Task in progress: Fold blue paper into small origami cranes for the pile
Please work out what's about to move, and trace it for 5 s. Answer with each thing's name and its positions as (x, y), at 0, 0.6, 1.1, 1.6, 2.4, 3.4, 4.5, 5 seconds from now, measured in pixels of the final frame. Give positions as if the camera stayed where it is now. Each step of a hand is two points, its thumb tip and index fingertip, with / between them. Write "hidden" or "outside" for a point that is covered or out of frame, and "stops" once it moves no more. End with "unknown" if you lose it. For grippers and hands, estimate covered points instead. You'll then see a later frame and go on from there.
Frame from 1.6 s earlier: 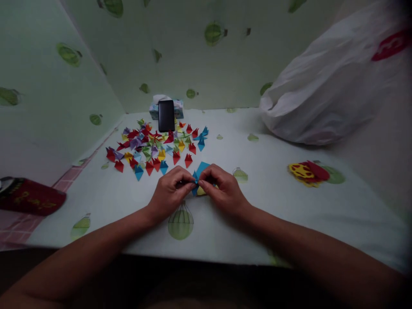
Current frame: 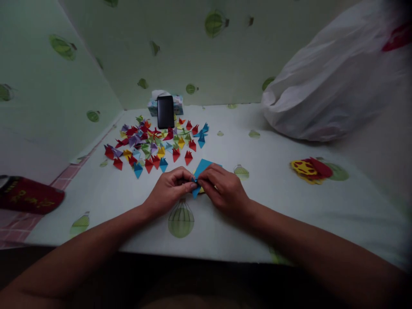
small blue origami crane: (196, 186) (195, 185) (195, 187) (195, 185) (195, 177) (195, 179) (194, 182) (194, 183)

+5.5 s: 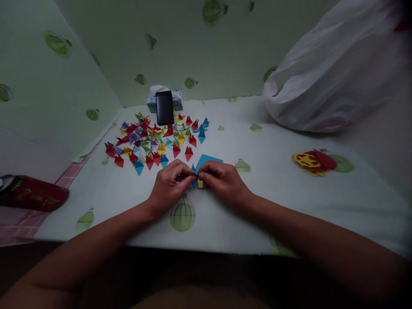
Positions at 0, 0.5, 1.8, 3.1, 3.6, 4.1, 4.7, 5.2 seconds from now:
small blue origami crane: (194, 177) (194, 175) (194, 176) (194, 175) (186, 165) (178, 157) (195, 172) (160, 166)
left hand: (194, 176)/(194, 178) (192, 174)/(195, 177) (192, 175)/(194, 177) (194, 174)/(191, 175) (187, 164)/(184, 162) (180, 158)/(178, 157) (196, 173)/(195, 172) (156, 170)/(155, 168)
right hand: (199, 174)/(200, 180) (198, 173)/(199, 176) (197, 174)/(199, 177) (204, 164)/(202, 160) (210, 155)/(209, 151) (211, 155)/(208, 152) (200, 170)/(200, 172) (204, 167)/(203, 171)

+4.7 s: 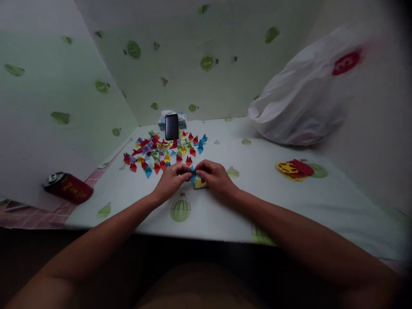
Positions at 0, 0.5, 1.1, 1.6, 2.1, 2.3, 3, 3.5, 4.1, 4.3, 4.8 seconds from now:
small blue origami crane: (192, 174) (166, 170) (128, 169) stops
left hand: (193, 175)/(193, 174) (163, 172)/(163, 172) (126, 170)/(128, 169) (121, 170)/(121, 168) (173, 163)/(175, 162) (197, 173)/(198, 163) (201, 189)/(202, 157) (199, 187)/(202, 157) (198, 186)/(202, 158) stops
right hand: (196, 172)/(196, 174) (199, 170)/(199, 173) (198, 169)/(199, 172) (205, 162)/(204, 165) (208, 167)/(207, 163) (204, 175)/(201, 165) (206, 189)/(197, 168) (206, 186)/(196, 167) (206, 183)/(197, 168) stops

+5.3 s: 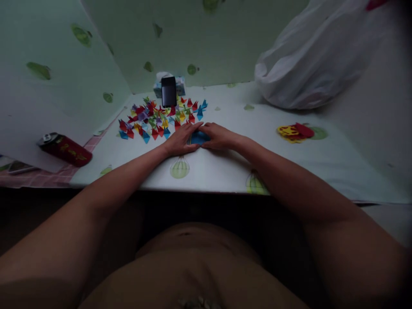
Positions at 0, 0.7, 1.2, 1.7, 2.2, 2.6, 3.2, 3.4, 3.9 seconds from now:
blue square paper sheet: (199, 137) (199, 140) (200, 139) (201, 142) stops
left hand: (199, 147)/(204, 123) (198, 146)/(203, 126) (199, 148)/(202, 128) (198, 149)/(201, 138) (198, 147)/(199, 142) (198, 147)/(199, 143) (197, 149)/(199, 143) (196, 153)/(199, 142) (193, 149)/(199, 139)
right hand: (202, 146)/(196, 133) (202, 146)/(197, 135) (206, 148)/(198, 132) (209, 147)/(201, 141) (207, 151)/(202, 143) (208, 147)/(202, 143) (212, 154)/(203, 143) (215, 147)/(202, 141) (213, 147)/(199, 138)

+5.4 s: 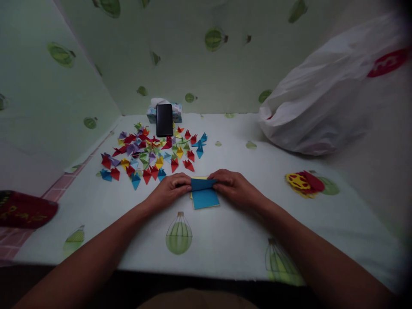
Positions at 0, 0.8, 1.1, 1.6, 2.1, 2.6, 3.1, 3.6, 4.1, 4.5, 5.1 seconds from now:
blue square paper sheet: (203, 184) (204, 184) (204, 183) (202, 186) (203, 194) (203, 194) (202, 196) stops
blue square paper sheet: (205, 199) (205, 199) (205, 199) (205, 199) (205, 207) (206, 207) (207, 207) stops
left hand: (192, 187)/(195, 190) (191, 185)/(197, 188) (192, 184)/(196, 187) (193, 189)/(196, 189) (200, 204)/(201, 184) (198, 208)/(201, 184) (198, 208)/(202, 187) (197, 212)/(200, 193) (199, 214)/(202, 190) (198, 205)/(202, 190) (200, 205)/(203, 191)
right hand: (214, 185)/(205, 185) (213, 184)/(206, 184) (214, 184)/(206, 184) (211, 186)/(208, 187) (209, 204)/(203, 186) (212, 206)/(203, 183) (214, 211)/(204, 186) (214, 206)/(203, 188) (211, 202)/(200, 187) (212, 202)/(199, 186) (208, 196)/(200, 186)

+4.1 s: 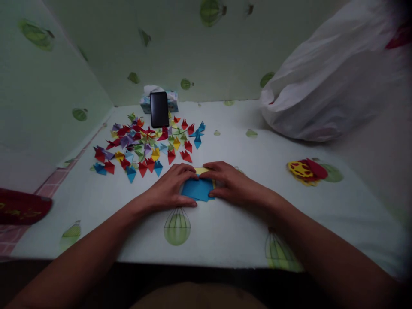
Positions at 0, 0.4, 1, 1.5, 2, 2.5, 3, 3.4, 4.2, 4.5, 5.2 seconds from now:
blue square paper sheet: (198, 189) (197, 188) (197, 188) (196, 188) (197, 179) (192, 184) (198, 178) (199, 182) (199, 180) (199, 180) (197, 185)
left hand: (197, 205)/(200, 181) (196, 196)/(200, 181) (198, 196)/(201, 182) (197, 199)/(201, 180) (194, 183)/(196, 183) (191, 175)/(188, 174) (195, 179)/(191, 176) (193, 180)/(190, 175) (185, 177)/(190, 178) (184, 178)/(190, 179) (195, 175)/(192, 184)
right hand: (210, 193)/(199, 178) (211, 193)/(197, 177) (207, 186)/(198, 177) (209, 196)/(197, 175) (204, 186)/(198, 176) (201, 182)/(205, 184) (203, 179)/(207, 180) (205, 181)/(202, 174) (211, 183)/(206, 182) (213, 183)/(208, 185) (214, 187)/(205, 193)

